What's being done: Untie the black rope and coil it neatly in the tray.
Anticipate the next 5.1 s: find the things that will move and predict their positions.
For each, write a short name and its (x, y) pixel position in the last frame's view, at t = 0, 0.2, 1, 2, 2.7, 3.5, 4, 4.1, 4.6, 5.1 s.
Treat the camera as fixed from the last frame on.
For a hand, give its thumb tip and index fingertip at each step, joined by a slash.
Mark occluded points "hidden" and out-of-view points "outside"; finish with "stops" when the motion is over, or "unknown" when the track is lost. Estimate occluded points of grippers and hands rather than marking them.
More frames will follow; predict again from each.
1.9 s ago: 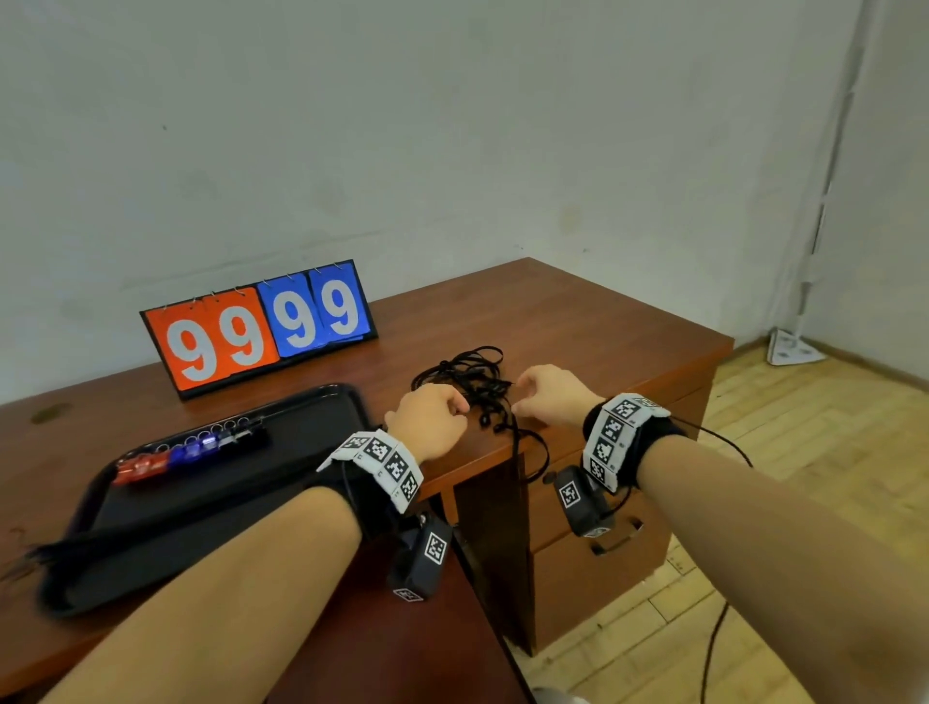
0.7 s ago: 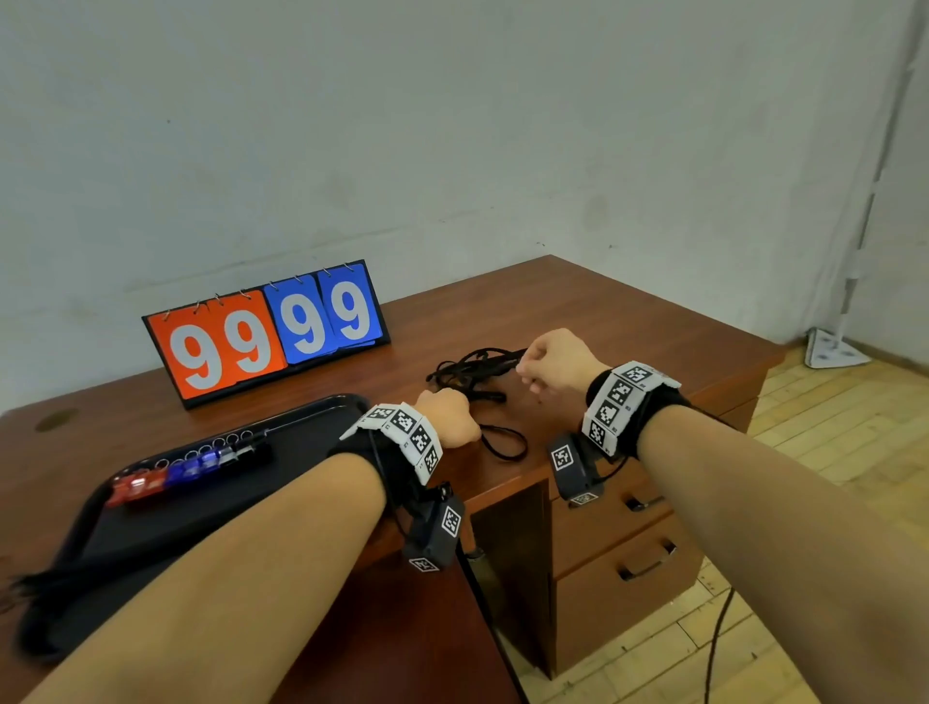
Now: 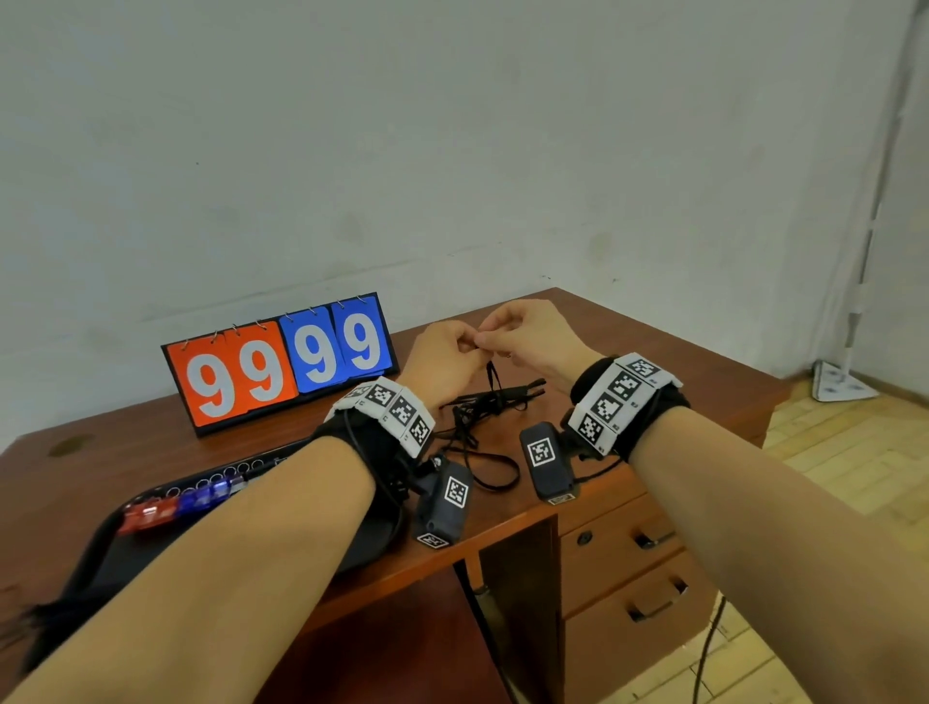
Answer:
black rope: (491, 385) (480, 380) (465, 348) (418, 369) (397, 377) (320, 416) (284, 419) (285, 420) (269, 419) (251, 430)
left hand: (490, 347)/(490, 344) (463, 335)/(470, 338) (308, 329)/(319, 326) (242, 337)/(252, 332) (200, 341)/(212, 335) (203, 338)/(214, 329) (154, 350)/(166, 340) (158, 347)/(171, 339) (146, 361)/(157, 351) (69, 425)/(76, 418)
right hand: (478, 331)/(483, 330) (486, 350)/(473, 330) (506, 351)/(496, 353) (522, 392)/(520, 389) (567, 390)/(559, 392) (449, 453)/(437, 421) (495, 410)/(490, 406) (484, 407)/(475, 398) (405, 451)/(404, 444) (415, 421)/(411, 425)

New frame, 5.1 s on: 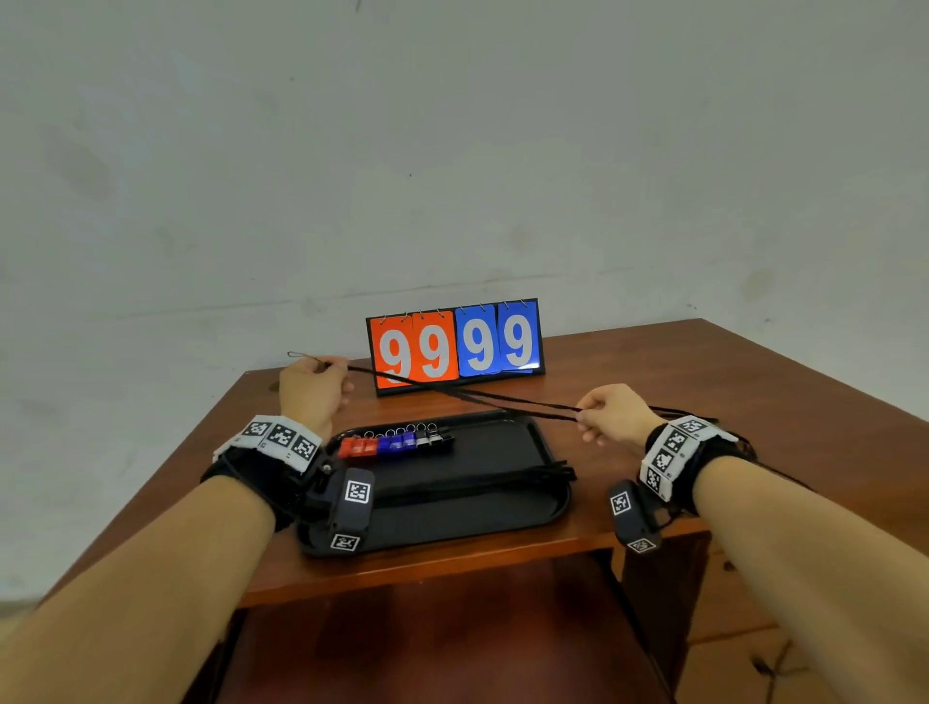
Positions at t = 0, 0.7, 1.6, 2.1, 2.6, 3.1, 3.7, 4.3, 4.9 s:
black rope: (457, 393) (431, 462) (427, 484) (435, 487) hidden hidden hidden hidden hidden
black rope: hidden hidden hidden hidden hidden (701, 442) (694, 436) (730, 414) (713, 381)
left hand: (340, 363)/(344, 359) (292, 473)/(295, 470) (295, 501)/(302, 498) (324, 470)/(318, 437) (515, 441)/(519, 424) (647, 459)/(661, 452) (677, 460)/(682, 453) (721, 375)/(710, 372) (616, 337)/(623, 343)
right hand: (583, 415)/(578, 417) (569, 445)/(563, 444) (553, 468)/(550, 468) (562, 445)/(560, 443) (681, 433)/(677, 423) (761, 449)/(746, 435) (708, 451)/(710, 448) (721, 383)/(723, 397) (714, 386)/(704, 383)

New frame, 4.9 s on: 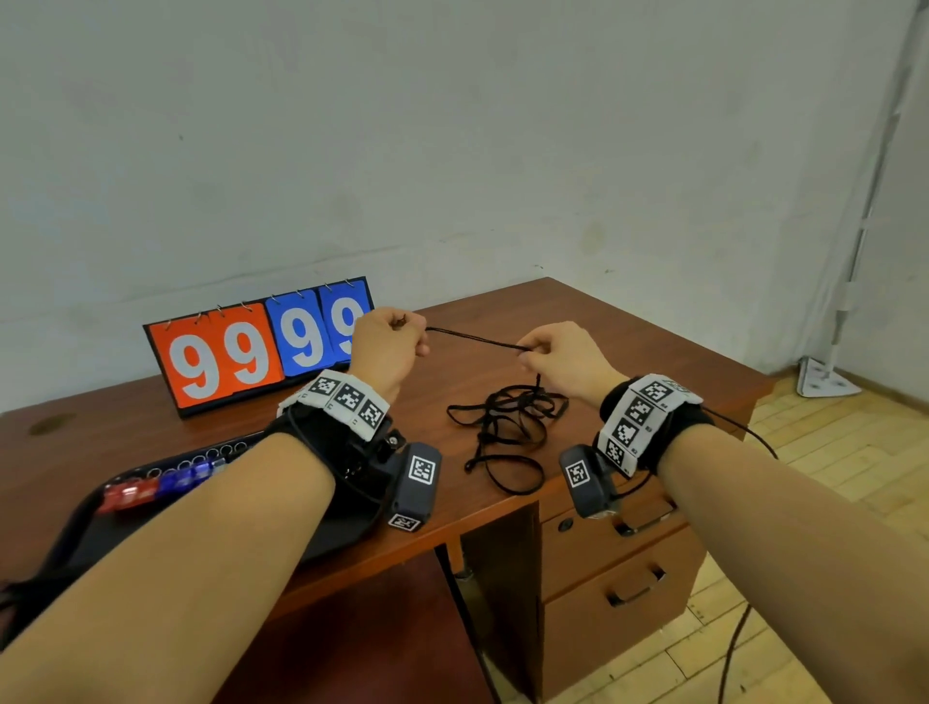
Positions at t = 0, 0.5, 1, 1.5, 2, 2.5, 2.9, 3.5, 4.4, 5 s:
black rope: (515, 351) (466, 330) (375, 340) (266, 374) (165, 465) (166, 511) (192, 538) (197, 541) hidden hidden
left hand: (416, 317)/(424, 323) (308, 311)/(316, 311) (213, 336)/(225, 333) (56, 403)/(75, 401) outside outside outside outside/(15, 603) (257, 506)/(268, 500) (462, 455)/(472, 456)
right hand: (523, 354)/(515, 353) (538, 336)/(532, 346) (504, 334)/(496, 340) (441, 335)/(440, 341) (358, 398)/(356, 400) (363, 440)/(361, 433) (371, 458)/(367, 458) (370, 470)/(361, 476) (498, 442)/(491, 434) (587, 417)/(570, 409)

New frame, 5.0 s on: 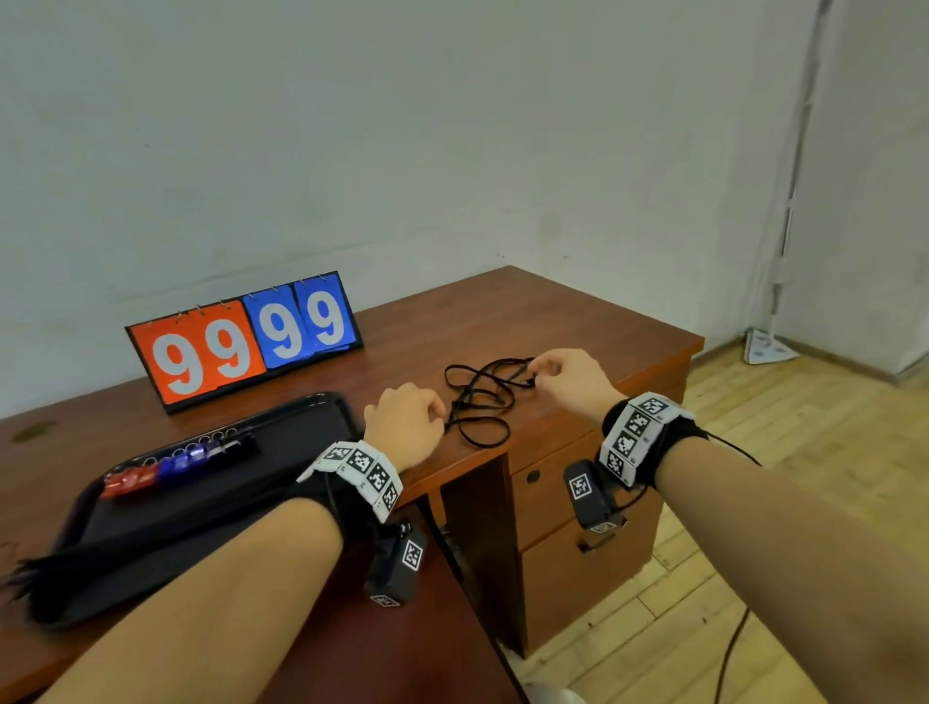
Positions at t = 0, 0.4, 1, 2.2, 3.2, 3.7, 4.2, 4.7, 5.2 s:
black rope: (491, 380) (500, 378) (493, 366) (483, 352) (370, 312) (271, 348) (184, 426) (172, 494) (203, 501)
left hand: (438, 414)/(447, 415) (490, 407)/(499, 398) (472, 400)/(473, 389) (423, 304)/(428, 300) (238, 329)/(239, 319) (91, 379)/(93, 372) outside outside (8, 564)/(21, 566)
right hand: (544, 375)/(529, 370) (531, 388)/(517, 376) (522, 365)/(517, 366) (454, 323)/(444, 319) (467, 295)/(457, 296) (414, 312)/(408, 319) (356, 367)/(356, 373) (346, 424)/(340, 425) (352, 429)/(348, 430)

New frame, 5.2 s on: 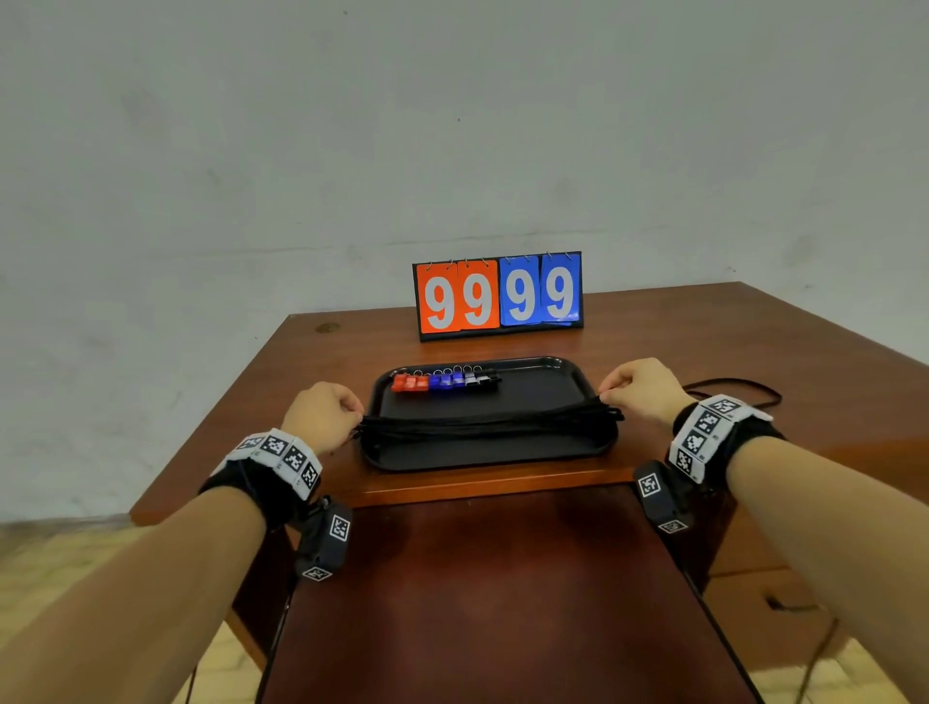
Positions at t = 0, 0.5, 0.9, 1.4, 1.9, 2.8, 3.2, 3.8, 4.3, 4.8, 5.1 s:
black rope: (729, 389) (729, 389) (729, 389) (729, 389) (729, 389) (791, 391) (773, 391) (800, 365) (699, 339) (536, 363) (494, 383)
left hand: (355, 413)/(363, 418) (362, 424)/(362, 425) (408, 392)/(409, 384) (585, 388)/(590, 379) (693, 408)/(699, 399) (736, 416)/(751, 421) (743, 358)/(760, 362) (674, 301)/(697, 304) (524, 307)/(547, 307) (383, 350)/(405, 349) (341, 388)/(367, 390)
right hand: (603, 396)/(601, 396) (604, 403)/(599, 400) (649, 385)/(634, 377) (769, 400)/(760, 387) (783, 417)/(768, 396) (785, 418)/(766, 392) (760, 375)/(738, 337) (758, 330)/(733, 322) (757, 344)/(736, 341) (681, 362)/(665, 360) (640, 373)/(627, 373)

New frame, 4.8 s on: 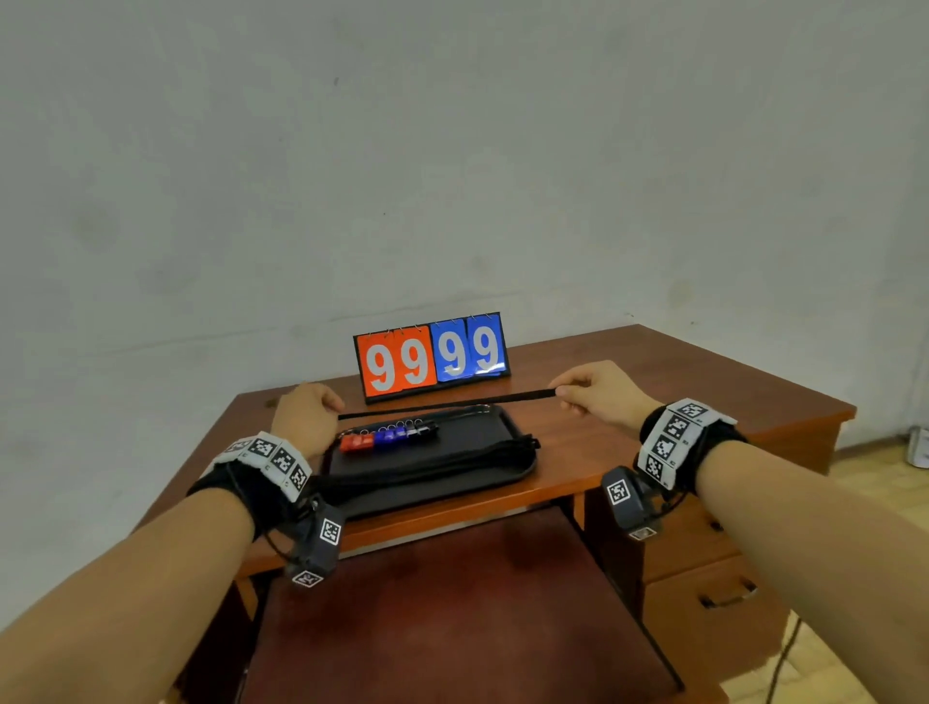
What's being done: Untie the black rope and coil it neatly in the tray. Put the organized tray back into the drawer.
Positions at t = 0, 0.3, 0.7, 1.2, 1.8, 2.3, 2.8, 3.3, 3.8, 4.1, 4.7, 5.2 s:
black plastic tray: (428, 459) (428, 459) (428, 459) (428, 459) (420, 457) (420, 459) (420, 465) (416, 506) (421, 569) (424, 606) (428, 651) (435, 659)
black rope: (450, 405) (421, 428) (417, 449) (419, 461) (422, 466) hidden hidden hidden hidden hidden hidden hidden
left hand: (324, 411)/(344, 408) (289, 450)/(312, 448) (286, 467)/(311, 471) (294, 478)/(317, 482) (322, 448)/(330, 453) (322, 469)/(323, 470) (317, 473)/(321, 475) (299, 512)/(300, 513) (274, 577)/(277, 575) (258, 626)/(267, 616) (264, 674)/(267, 640) (280, 681)/(278, 620)
right hand: (562, 391)/(551, 391) (539, 405)/(530, 406) (523, 424)/(517, 427) (527, 436)/(517, 437) (508, 419)/(506, 403) (501, 433)/(508, 433) (517, 436)/(515, 440) (531, 471)/(532, 471) (560, 524)/(548, 514) (568, 548)/(554, 526) (575, 586)/(558, 548) (574, 598)/(552, 546)

